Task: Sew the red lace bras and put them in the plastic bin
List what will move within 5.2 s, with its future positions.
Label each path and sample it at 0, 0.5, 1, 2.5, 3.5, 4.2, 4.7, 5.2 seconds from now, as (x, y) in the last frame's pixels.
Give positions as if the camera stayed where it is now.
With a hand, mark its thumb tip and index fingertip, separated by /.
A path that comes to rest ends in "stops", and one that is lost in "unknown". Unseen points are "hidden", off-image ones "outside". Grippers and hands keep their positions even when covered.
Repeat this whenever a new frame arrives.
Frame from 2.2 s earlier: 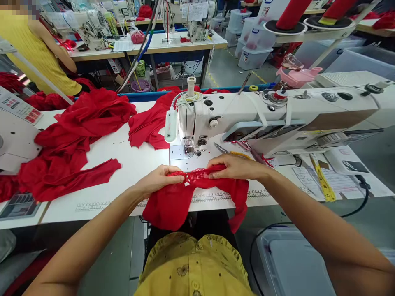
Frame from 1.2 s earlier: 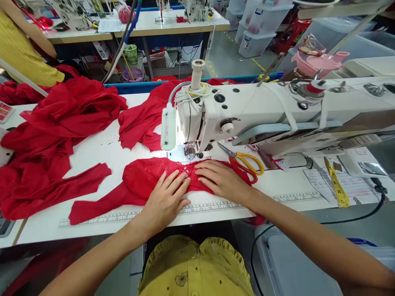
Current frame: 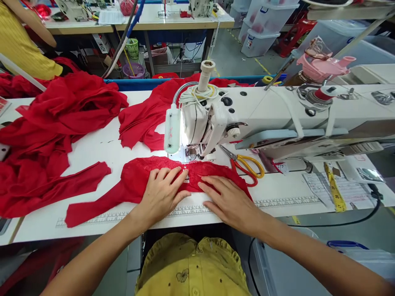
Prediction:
red lace bra: (187, 175) (187, 174) (181, 178) (181, 176) (181, 176) (179, 175) (179, 176) (184, 184)
left hand: (190, 192)/(186, 172) (184, 185)/(189, 169) (177, 180)/(184, 174) (174, 179)/(178, 169) (175, 179)/(178, 169) (170, 183)/(179, 174) (171, 182)/(179, 174) (179, 193)/(183, 182)
right hand: (208, 196)/(199, 183) (199, 188)/(186, 183) (187, 181)/(182, 176) (187, 186)/(185, 169) (187, 186)/(185, 169) (185, 178)/(180, 173) (187, 180)/(180, 171) (192, 196)/(185, 185)

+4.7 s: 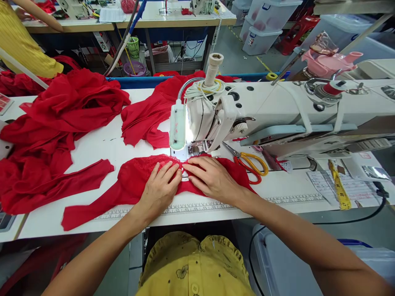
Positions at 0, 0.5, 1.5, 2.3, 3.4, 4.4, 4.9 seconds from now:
red lace bra: (183, 173) (187, 182) (186, 183) (189, 182) (187, 177) stops
left hand: (174, 180)/(182, 171) (183, 190)/(186, 179) (180, 192)/(183, 177) (185, 189)/(192, 177) (184, 188)/(186, 176) stops
right hand: (190, 177)/(183, 169) (196, 193)/(189, 183) (199, 196)/(191, 180) (205, 187)/(193, 178) (196, 192)/(190, 172) stops

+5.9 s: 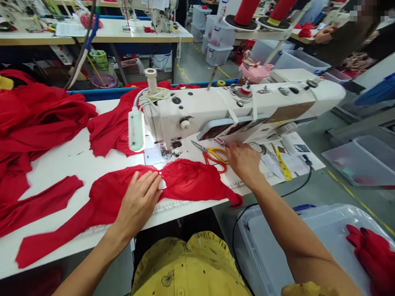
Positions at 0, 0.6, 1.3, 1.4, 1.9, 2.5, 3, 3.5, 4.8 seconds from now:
thin metal pick tool: hidden hidden (166, 176) (166, 176) (165, 177) (167, 175) (171, 169) (162, 188) hidden
left hand: (160, 190)/(163, 178) (158, 190)/(162, 179) (159, 189)/(161, 178) (159, 189)/(162, 178) (159, 189)/(163, 178) (158, 188)/(162, 177) (157, 187)/(160, 175) (151, 179)/(159, 172) (158, 185)/(157, 165)
right hand: (231, 149)/(231, 149) (226, 158)/(226, 151) (175, 184)/(170, 177) (175, 183)/(169, 177) (179, 183)/(168, 176) (176, 185)/(170, 175) (181, 176)/(173, 171) (170, 176)/(163, 177) (169, 188)/(165, 167)

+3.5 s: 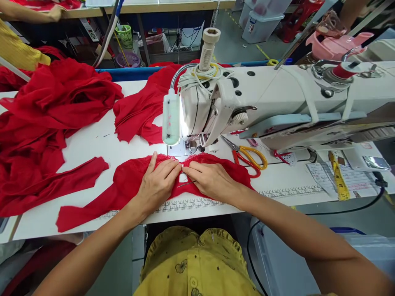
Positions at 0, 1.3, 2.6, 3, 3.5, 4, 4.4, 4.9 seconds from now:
thin metal pick tool: (183, 184) hidden hidden (191, 186) (186, 180) (189, 168) stops
left hand: (174, 173)/(182, 166) (180, 180)/(180, 159) stops
right hand: (194, 173)/(185, 172) (191, 186)/(189, 162) (194, 188)/(190, 163) (193, 171)/(185, 168) (191, 171)/(186, 163) (203, 175)/(191, 165) stops

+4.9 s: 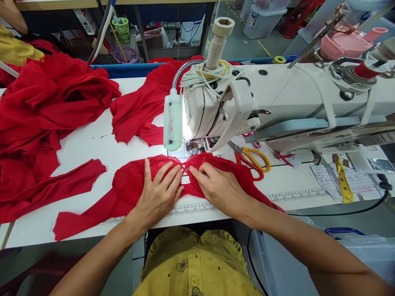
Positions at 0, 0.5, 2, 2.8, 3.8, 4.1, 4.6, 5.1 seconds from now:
thin metal pick tool: (189, 170) (199, 175) (199, 174) hidden hidden hidden hidden hidden
right hand: (203, 178)/(191, 168) (203, 180)/(190, 168) (203, 180)/(191, 171) (191, 175)/(188, 175) (194, 183)/(187, 173) (195, 183)/(189, 171) (195, 190)/(192, 167) (195, 189)/(192, 167)

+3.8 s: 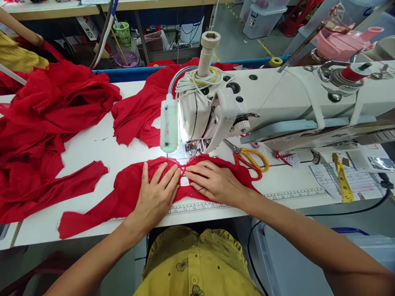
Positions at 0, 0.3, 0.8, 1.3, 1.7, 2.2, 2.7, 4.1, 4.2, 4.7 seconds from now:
red lace bra: (183, 177) (185, 179) (186, 179) (185, 178) (186, 178) (187, 179) (180, 183) (183, 197) stops
left hand: (176, 183)/(182, 171) (178, 185)/(185, 174) (183, 188)/(180, 170) (182, 187)/(182, 170) (183, 188)/(180, 168) (179, 184)/(180, 167) (178, 168)/(180, 171) (192, 167)/(187, 178) (192, 167)/(188, 178) (191, 169)/(191, 176)
right hand: (193, 183)/(185, 174) (194, 184)/(188, 171) (193, 190)/(190, 168) (193, 189)/(190, 168) (194, 189)/(190, 168) (197, 186)/(191, 169) (202, 206)/(195, 195) (197, 173)/(195, 166) (197, 173)/(195, 165) (196, 174)/(194, 172)

